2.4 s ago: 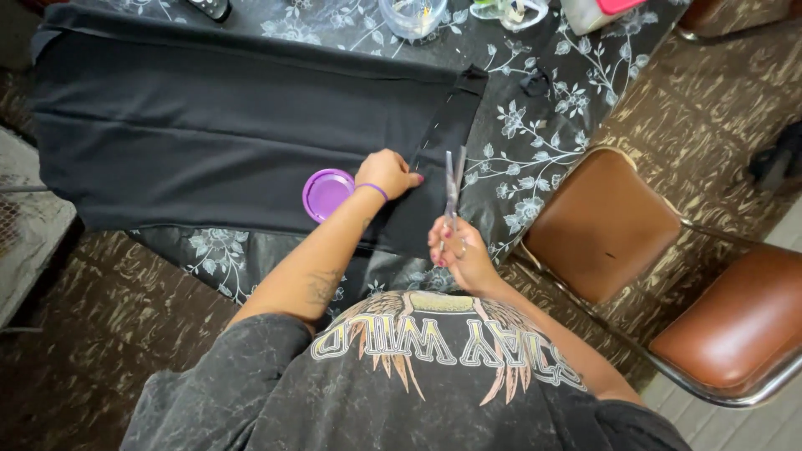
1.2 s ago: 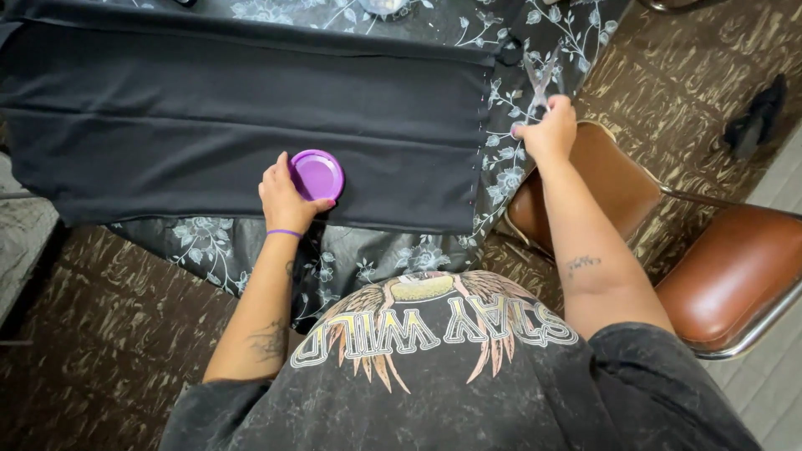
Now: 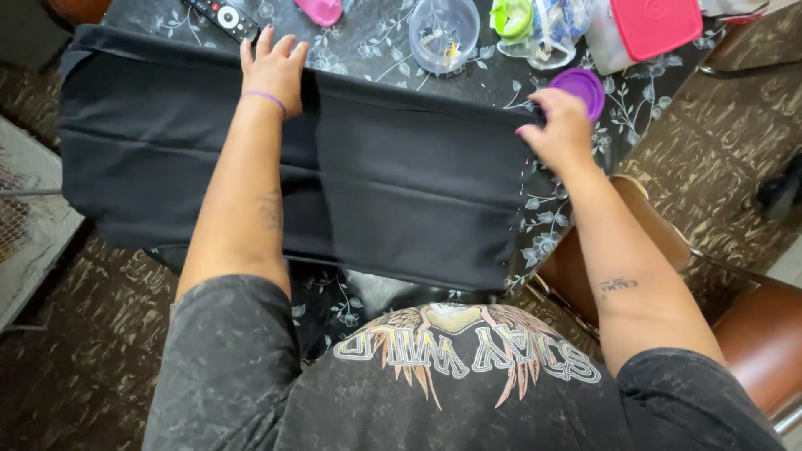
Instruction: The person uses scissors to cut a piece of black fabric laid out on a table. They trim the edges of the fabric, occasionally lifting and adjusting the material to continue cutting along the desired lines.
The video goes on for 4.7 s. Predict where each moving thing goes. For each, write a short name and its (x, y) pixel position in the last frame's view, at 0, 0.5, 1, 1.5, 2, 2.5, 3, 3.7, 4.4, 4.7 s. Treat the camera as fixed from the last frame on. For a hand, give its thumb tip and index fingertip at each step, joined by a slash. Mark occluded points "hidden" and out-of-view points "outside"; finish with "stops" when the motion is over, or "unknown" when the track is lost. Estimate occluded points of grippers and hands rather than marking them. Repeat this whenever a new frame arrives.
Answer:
black fabric: (301, 169) (297, 165) (296, 180) (290, 119) (306, 174) (319, 178) (325, 186) stops
metal scissors: hidden hidden hidden hidden (589, 166) (589, 166) (589, 166) (593, 165) (573, 286) (522, 296)
left hand: (293, 103)/(305, 43) (296, 100)/(301, 81) (251, 78)/(254, 84) (48, 34)/(48, 11) (190, 245)/(198, 228) (364, 252)/(373, 233) (488, 315)/(505, 262) (495, 275)/(505, 260) (499, 267)/(500, 267) (499, 271)/(502, 273)
right hand: (519, 128)/(529, 97) (501, 138)/(507, 125) (513, 156)/(513, 151) (535, 104)/(529, 90) (500, 260)/(478, 255) (479, 306)/(484, 287) (576, 204)/(588, 189) (581, 193)/(614, 177) (551, 307)/(552, 293) (510, 317)/(509, 312)

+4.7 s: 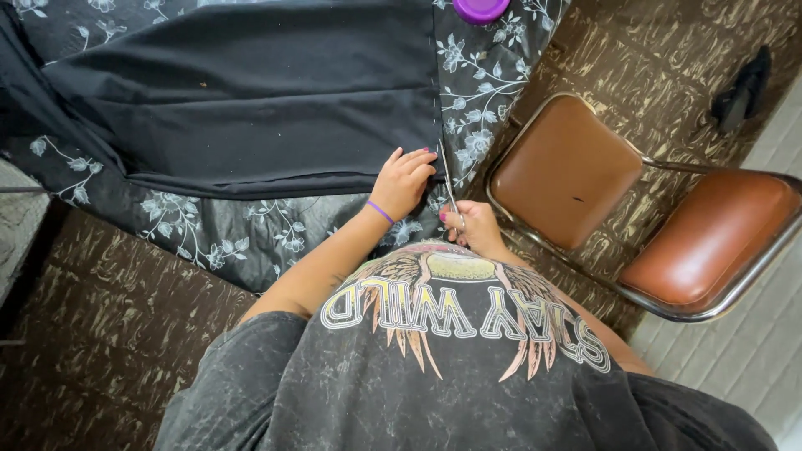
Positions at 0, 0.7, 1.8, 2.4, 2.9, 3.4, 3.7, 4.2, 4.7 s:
metal scissors: (450, 188) (446, 172) (444, 175) (445, 163) (443, 159) (443, 161) (446, 153) (443, 145) (442, 146)
right hand: (443, 213)/(444, 211) (437, 195)/(436, 196) (434, 204)/(433, 198) (433, 187)/(433, 186) (434, 188)/(433, 182) (433, 191)/(433, 182) (435, 181)/(435, 178) stops

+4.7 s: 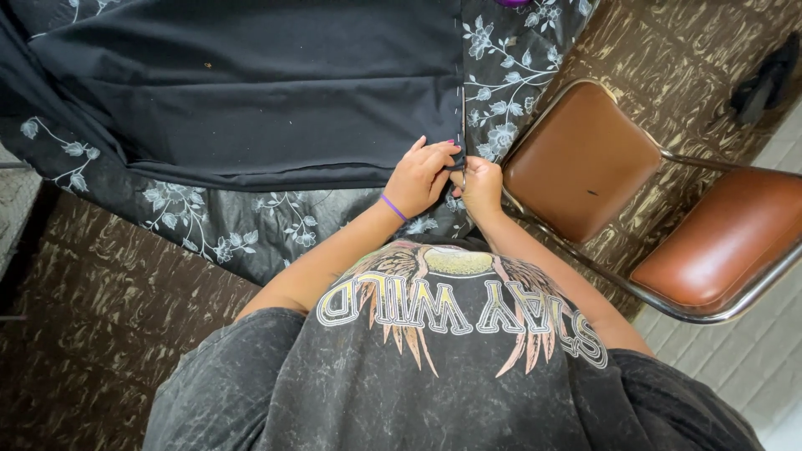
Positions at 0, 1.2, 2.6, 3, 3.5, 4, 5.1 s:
metal scissors: (464, 139) (462, 124) (462, 110) (461, 111) (460, 108) (462, 97) (463, 100)
right hand: (449, 172)/(454, 166) (454, 153)/(451, 147) (455, 141)/(453, 139) (456, 145)/(453, 141) (451, 140)/(451, 136) (451, 132)/(452, 129) (454, 131)/(452, 128)

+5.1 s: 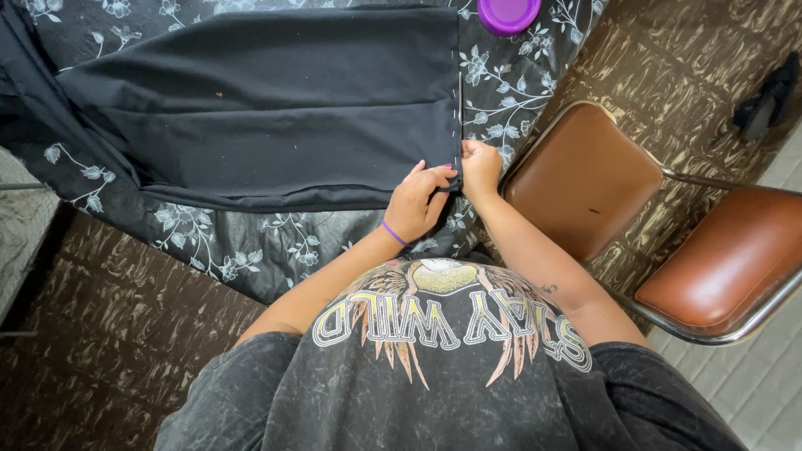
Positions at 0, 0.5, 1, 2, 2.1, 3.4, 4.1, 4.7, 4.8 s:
metal scissors: (461, 123) (495, 147) (489, 210) (463, 187) (463, 188) (461, 178) stops
left hand: (445, 190)/(446, 188) (453, 204)/(451, 194) (450, 197)/(452, 182) stops
right hand: (453, 153)/(451, 150) (475, 171)/(480, 170) (473, 233)/(476, 228) (456, 221)/(452, 215) (454, 221)/(451, 214) (451, 208)/(450, 204) (448, 215)/(449, 209) (452, 210)/(451, 207) (451, 209)/(450, 205)

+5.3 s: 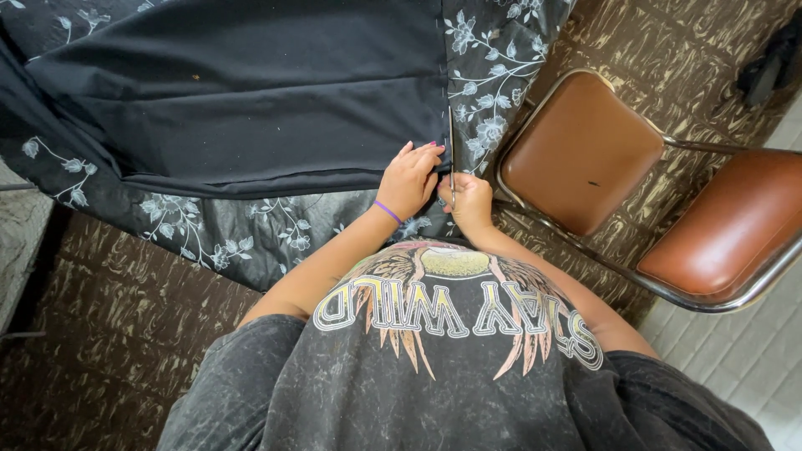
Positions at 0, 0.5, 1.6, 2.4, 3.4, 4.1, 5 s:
black fabric: (233, 93) (233, 93) (232, 95) (233, 99) (263, 80) stops
metal scissors: (451, 158) (473, 166) (493, 172) (452, 82) (404, 64) (408, 64) (409, 59)
left hand: (436, 171)/(437, 165) (438, 177)/(441, 160) (414, 131)/(414, 122) (382, 108)/(363, 113) (380, 80)/(359, 99) (381, 94)/(360, 107) (369, 81)/(353, 81)
right hand: (440, 190)/(440, 184) (455, 195)/(456, 191) (474, 199)/(477, 195) (479, 105)/(472, 88) (432, 79)/(415, 45) (429, 65)/(423, 44) (435, 74)/(418, 38)

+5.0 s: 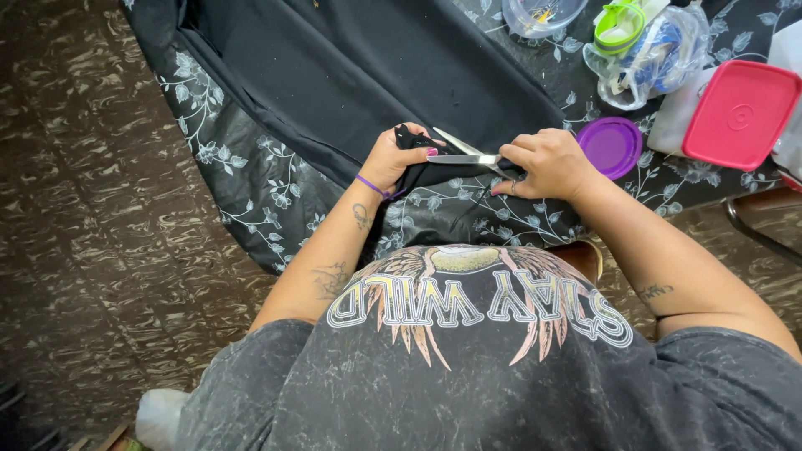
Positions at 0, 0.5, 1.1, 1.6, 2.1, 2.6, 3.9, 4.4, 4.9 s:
metal scissors: (484, 159) (477, 157) (469, 158) (469, 156) (486, 151) (461, 158) (454, 153) (449, 164) (453, 158)
left hand: (440, 152)/(430, 137) (443, 156)/(430, 140) (442, 155)/(428, 142) (440, 156)/(428, 141) (429, 155)/(424, 139) (422, 165)/(423, 142) (430, 159)/(424, 155) (422, 165)/(425, 149) (403, 177)/(407, 155)
right hand: (490, 187)/(504, 153) (483, 190)/(495, 151) (475, 192)/(486, 153) (475, 187)/(491, 160) (486, 186)/(505, 151) (468, 192)/(480, 154) (461, 183)/(479, 161) (456, 200)/(468, 163) (460, 195)/(471, 155)

